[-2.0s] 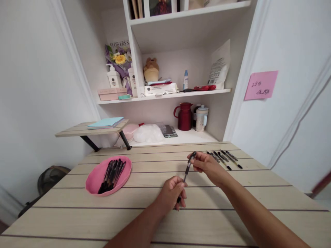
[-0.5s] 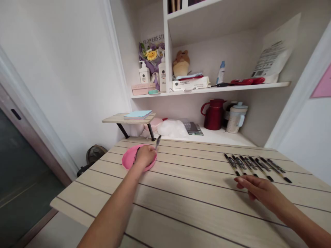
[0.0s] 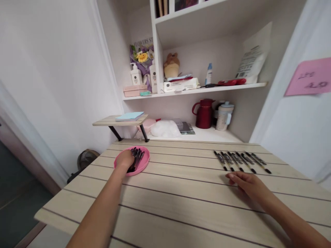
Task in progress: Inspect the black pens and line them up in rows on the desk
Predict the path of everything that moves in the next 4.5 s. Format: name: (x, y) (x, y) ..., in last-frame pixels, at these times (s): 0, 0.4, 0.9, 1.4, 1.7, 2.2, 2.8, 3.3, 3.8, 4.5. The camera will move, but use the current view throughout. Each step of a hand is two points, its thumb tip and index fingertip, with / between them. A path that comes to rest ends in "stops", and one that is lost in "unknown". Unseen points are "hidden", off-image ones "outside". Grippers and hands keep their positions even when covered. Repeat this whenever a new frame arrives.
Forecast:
black gel pen: (222, 164) (222, 164) (199, 161) (191, 170) (193, 172) (200, 174) (205, 175) stops
left hand: (133, 158)/(133, 159) (150, 152)/(150, 154) (195, 164)/(195, 170) (192, 164)/(195, 171) (193, 166)/(197, 172) (204, 174)/(207, 181) (206, 177)/(208, 185) (206, 178)/(208, 186) stops
right hand: (230, 176)/(228, 180) (237, 166)/(238, 171) (209, 170)/(206, 169) (228, 158)/(227, 157) (225, 161)/(221, 161) (223, 161)/(222, 166) (214, 158)/(214, 156) (215, 161)/(210, 160) (215, 163)/(212, 164) (213, 165)/(210, 165)

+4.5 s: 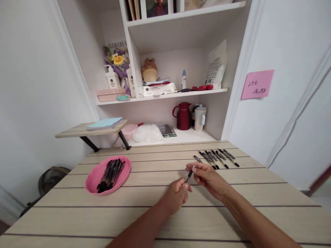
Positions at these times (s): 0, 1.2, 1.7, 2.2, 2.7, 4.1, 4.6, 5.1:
black gel pen: (187, 181) (186, 182) (184, 180) (179, 175) (180, 175) (177, 176) (166, 159) (108, 171)
clear and black pen cap: (197, 158) (197, 158) (197, 158) (190, 156) (186, 151) (178, 163) (167, 152) hidden
left hand: (188, 184)/(190, 192) (188, 185)/(190, 192) (186, 182)/(188, 190) (179, 175)/(183, 181) (179, 175)/(184, 182) (178, 174)/(181, 180) (166, 165)/(167, 167) (111, 172)/(111, 175)
right hand: (192, 169)/(189, 169) (192, 168)/(194, 172) (199, 154)/(196, 157) (193, 161)/(191, 160) (186, 151)/(186, 148) (178, 163)/(178, 161) (189, 163)/(188, 163) (201, 184)/(203, 190)

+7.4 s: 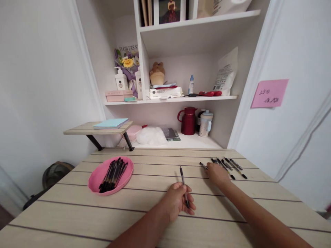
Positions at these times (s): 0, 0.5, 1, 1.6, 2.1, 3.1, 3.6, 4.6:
black gel pen: (185, 187) (189, 191) (193, 194) (194, 194) (193, 192) (195, 193) stops
clear and black pen cap: (203, 166) (203, 174) hidden hidden hidden hidden hidden hidden
left hand: (187, 185)/(189, 190) (192, 189)/(195, 196) (196, 196)/(200, 202) (195, 197)/(199, 202) (195, 196)/(200, 201) (198, 197)/(201, 201) stops
right hand: (208, 170)/(208, 172) (208, 176)/(210, 179) (203, 165)/(203, 167) (200, 169)/(200, 168) (204, 166)/(198, 168) (202, 174)/(201, 175) (203, 175)/(200, 174) (203, 176)/(202, 177)

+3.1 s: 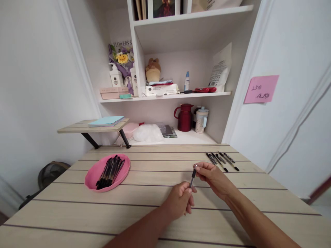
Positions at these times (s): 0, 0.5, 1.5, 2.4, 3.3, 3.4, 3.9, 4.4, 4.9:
black gel pen: (190, 186) (191, 186) (191, 187) (186, 183) (185, 180) (185, 181) (152, 160) (107, 168) hidden
clear and black pen cap: hidden hidden hidden (195, 153) (188, 166) (188, 166) (157, 151) hidden hidden
left hand: (192, 190)/(196, 194) (193, 191)/(196, 194) (193, 191)/(196, 195) (187, 183)/(191, 189) (186, 185)/(189, 190) (187, 185)/(190, 190) (151, 167)/(151, 169) (108, 170)/(108, 171) (115, 160)/(115, 161)
right hand: (196, 168)/(195, 169) (197, 168)/(194, 168) (197, 170)/(196, 171) (195, 153)/(196, 155) (186, 165)/(185, 163) (186, 166)/(184, 163) (205, 184)/(206, 191) (207, 183)/(209, 190) (225, 174)/(226, 177)

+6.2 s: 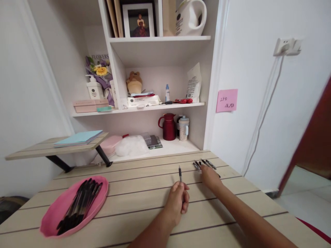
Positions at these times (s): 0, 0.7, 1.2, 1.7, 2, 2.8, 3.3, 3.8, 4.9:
black gel pen: (181, 183) (192, 187) (191, 189) (192, 190) (192, 191) (192, 191) (192, 190) (191, 191) (184, 184)
left hand: (183, 182)/(187, 190) (195, 191)/(196, 200) (195, 192)/(196, 201) (196, 193)/(196, 202) (196, 193)/(197, 203) (196, 194)/(197, 203) (195, 193)/(196, 202) (195, 192)/(196, 202) (185, 184)/(188, 192)
right hand: (204, 174)/(199, 172) (198, 168)/(198, 169) (195, 174)/(198, 177) (196, 175)/(198, 179) (197, 175)/(199, 179) (196, 177)/(198, 180) (197, 176)/(196, 178) (197, 176)/(192, 174) (197, 165)/(196, 165)

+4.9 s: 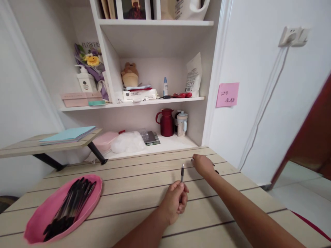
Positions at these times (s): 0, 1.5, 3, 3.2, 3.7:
black gel pen: (182, 182) (188, 186) (182, 183) (181, 185) (171, 171)
clear and black pen cap: (193, 160) (191, 174) (183, 168) (183, 169) (174, 164)
left hand: (183, 182)/(186, 191) (191, 189)/(192, 198) (182, 181)/(188, 187) (184, 185)/(187, 182) (172, 173)/(174, 174)
right hand: (195, 161)/(194, 162) (190, 174)/(189, 172) (211, 166)/(209, 168) (210, 168)/(207, 170) (205, 174)/(202, 173)

